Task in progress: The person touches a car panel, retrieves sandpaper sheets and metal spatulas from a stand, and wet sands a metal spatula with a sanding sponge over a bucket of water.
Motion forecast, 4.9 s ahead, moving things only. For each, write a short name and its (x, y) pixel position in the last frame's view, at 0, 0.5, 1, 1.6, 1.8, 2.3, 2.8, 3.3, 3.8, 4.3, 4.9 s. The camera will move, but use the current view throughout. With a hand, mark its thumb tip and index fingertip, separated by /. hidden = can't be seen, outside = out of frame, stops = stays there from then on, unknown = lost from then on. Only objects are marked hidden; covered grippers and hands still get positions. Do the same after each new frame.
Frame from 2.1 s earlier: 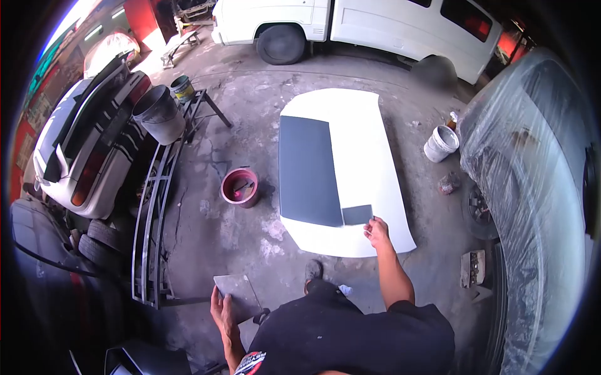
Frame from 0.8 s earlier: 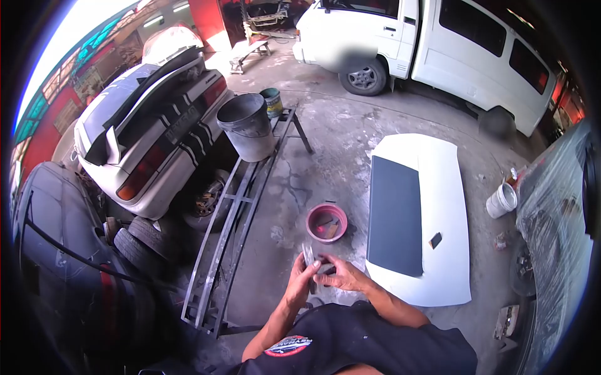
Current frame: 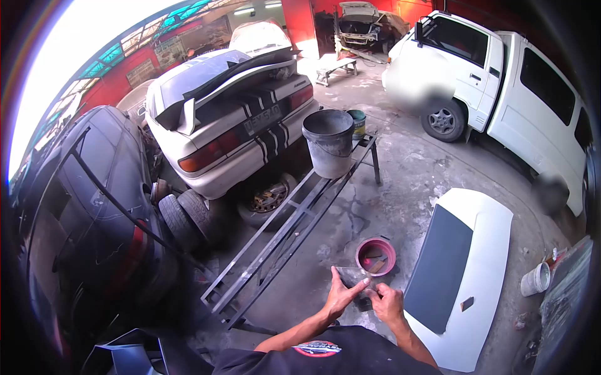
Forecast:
rust-spotted metal spatula: (355, 280) (375, 296) (388, 293) (350, 303) (356, 298) (406, 287) (398, 267) (379, 204) (376, 187) (374, 190) (304, 176)
dark gray metal spatula: hidden (340, 291) (333, 279) (329, 283) (326, 280) (326, 286) (367, 264) (363, 205) hidden hidden hidden
left hand: (365, 281)/(343, 269) (320, 274)/(342, 275) (326, 278)/(330, 274) (334, 301)/(340, 287) (336, 301)/(339, 286) (319, 283)/(322, 284) (361, 260)/(365, 262) (362, 205)/(370, 210) (369, 177)/(372, 184) (371, 174)/(375, 183) (301, 173)/(303, 177)
right hand: (370, 292)/(375, 293) (382, 300)/(386, 289) (398, 302)/(397, 289) (338, 343)/(345, 307) (369, 307)/(397, 282) (420, 293)/(414, 294) (412, 273)/(412, 273) (383, 218)/(381, 218) (377, 203)/(373, 206) (382, 202)/(377, 205) (362, 168)/(362, 170)

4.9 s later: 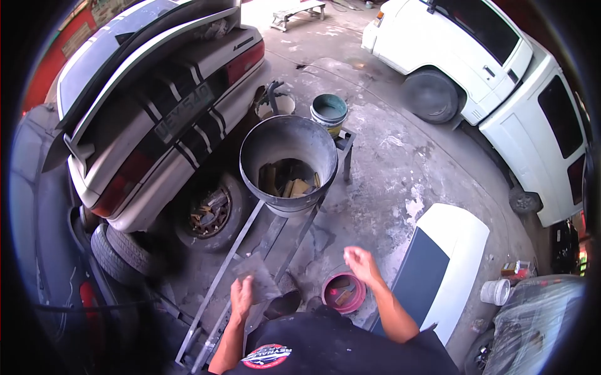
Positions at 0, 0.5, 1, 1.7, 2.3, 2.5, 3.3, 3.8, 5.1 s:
rust-spotted metal spatula: (254, 277) (206, 283) (226, 296) (218, 250) (259, 296) (287, 306) (323, 293) (327, 285) (330, 300)
bunch of folded sandpaper with sanding sponge: (291, 182) (291, 182) (296, 187) (280, 140) (384, 288) (364, 303) (340, 288) (344, 293) (343, 293)
left hand: (249, 278)/(253, 275) (195, 284)/(198, 280) (215, 293)/(215, 292) (210, 249)/(210, 246) (246, 289)/(253, 292) (277, 303)/(278, 301) (319, 285)/(317, 288) (323, 282)/(318, 277) (341, 287)/(345, 288)
right hand: (346, 255)/(344, 252) (288, 167)/(295, 164) (294, 180)/(299, 184) (283, 135)/(287, 147) (385, 296)/(394, 286) (369, 305)/(375, 299) (341, 289)/(340, 284) (343, 294)/(344, 289) (347, 299)/(346, 297)

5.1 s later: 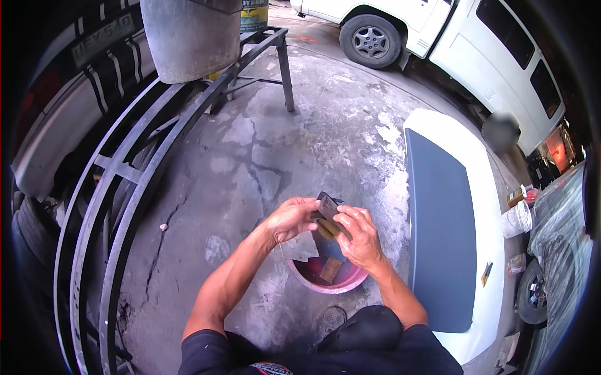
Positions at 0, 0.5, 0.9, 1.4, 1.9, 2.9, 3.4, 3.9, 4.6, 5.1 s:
rust-spotted metal spatula: (300, 244) (300, 244) (300, 244) (300, 244) (292, 235) (255, 266) hidden hidden hidden hidden
bunch of folded sandpaper with sanding sponge: (328, 216) (339, 215) (331, 218) (330, 223) (314, 256) (305, 259) (315, 231) (313, 240) (332, 230) (324, 232)
left hand: (317, 203)/(328, 206) (332, 216)/(334, 188) (326, 216)/(327, 195) (289, 218)/(271, 202) (281, 225)/(276, 213) (261, 243)/(255, 236) (308, 238)/(307, 227) (316, 232)/(311, 224) (320, 237)/(326, 204) (325, 236)/(321, 216)
right hand: (343, 232)/(338, 218) (343, 224)/(350, 209) (351, 220)/(336, 214) (331, 233)/(332, 229) (318, 242)/(322, 244) (308, 251)/(303, 256) (311, 240)/(314, 227) (306, 253)/(316, 231) (320, 256)/(340, 228) (324, 250)/(330, 227)

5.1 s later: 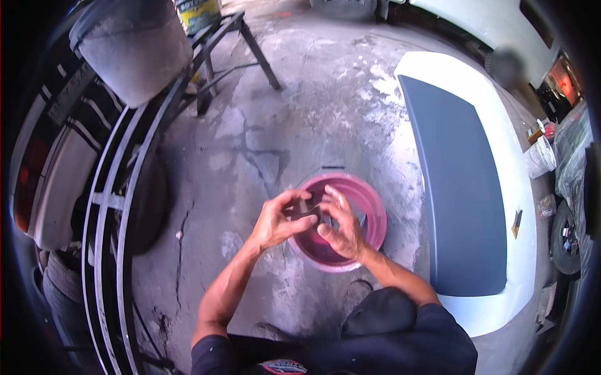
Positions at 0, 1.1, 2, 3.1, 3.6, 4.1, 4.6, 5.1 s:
rust-spotted metal spatula: hidden (262, 246) (285, 212) (281, 207) (283, 208) (286, 207) (281, 208) (281, 209)
bunch of folded sandpaper with sanding sponge: (312, 210) (321, 218) hidden (300, 194) (305, 187) (303, 184) (306, 185) (299, 195)
left hand: (312, 215)/(306, 193) (275, 262)/(255, 263) (273, 217)/(276, 216) (271, 213)/(281, 226) (273, 214)/(282, 230) (277, 216)/(284, 231) (272, 218)/(283, 221) (274, 217)/(285, 232)
right hand: (314, 231)/(320, 203) (323, 226)/(324, 212) (317, 210)/(318, 196) (300, 210)/(298, 198) (305, 197)/(305, 187) (303, 193)/(305, 182) (304, 196)/(307, 183) (297, 204)/(298, 191)

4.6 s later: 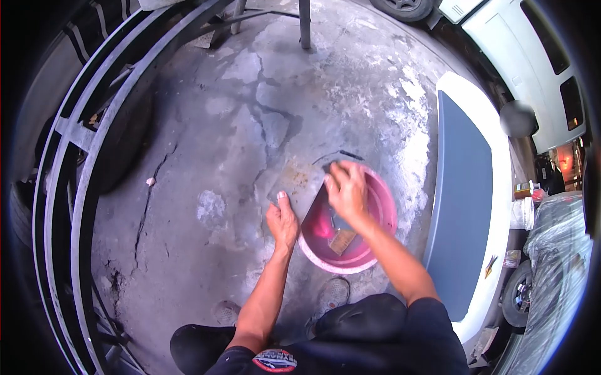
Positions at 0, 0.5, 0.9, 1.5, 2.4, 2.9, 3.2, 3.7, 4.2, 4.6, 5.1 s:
rust-spotted metal spatula: (296, 187) (294, 188) (296, 186) (296, 186) (298, 185) (297, 188) (302, 192) (302, 193) (305, 195) (303, 195) (301, 199)
bunch of folded sandpaper with sanding sponge: (332, 170) (322, 178) (310, 193) (326, 180) (314, 190) (325, 168) (323, 176) (324, 169) (328, 166) (305, 195) (303, 183)
left hand: (280, 195)/(289, 201) (281, 194)/(287, 214) (283, 189)/(287, 212) (283, 191)/(290, 199) (286, 191)/(292, 207) (284, 192)/(292, 200) (284, 194)/(289, 202) (283, 196)/(294, 201) (288, 197)/(293, 207) (284, 199)/(290, 204) (290, 202)/(294, 204)
right hand: (326, 181)/(334, 167) (317, 188)/(322, 174) (313, 205)/(314, 190) (325, 193)/(328, 179) (312, 202)/(314, 188) (322, 179)/(327, 166) (320, 190)/(323, 176) (319, 180)/(325, 166) (322, 177)/(328, 162) (303, 210)/(304, 195) (303, 199)/(302, 184)

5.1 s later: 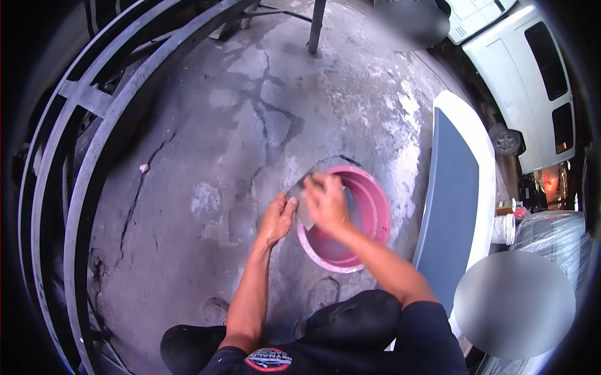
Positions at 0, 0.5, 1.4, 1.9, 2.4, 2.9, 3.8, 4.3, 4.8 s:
rust-spotted metal spatula: (304, 198) (302, 198) (309, 196) (305, 195) (302, 194) (300, 191) (293, 192) stops
bunch of folded sandpaper with sanding sponge: (310, 182) (308, 181) (333, 171) (333, 167) (331, 176) (323, 195) (312, 196) (315, 179) (322, 177)
left hand: (294, 200)/(297, 202) (292, 199)/(295, 199) (293, 199)/(299, 198) (284, 199)/(293, 197) (280, 196)/(286, 196) (289, 193)/(288, 191) (279, 196)/(281, 194) (278, 199)/(281, 199) (278, 199)/(280, 199)
right hand: (308, 197)/(309, 183) (306, 196)/(304, 182) (329, 182)/(333, 170) (329, 178)/(334, 165) (324, 189)/(327, 174) (320, 208)/(321, 196) (311, 211)/(311, 197) (315, 191)/(319, 176) (317, 190)/(323, 175)

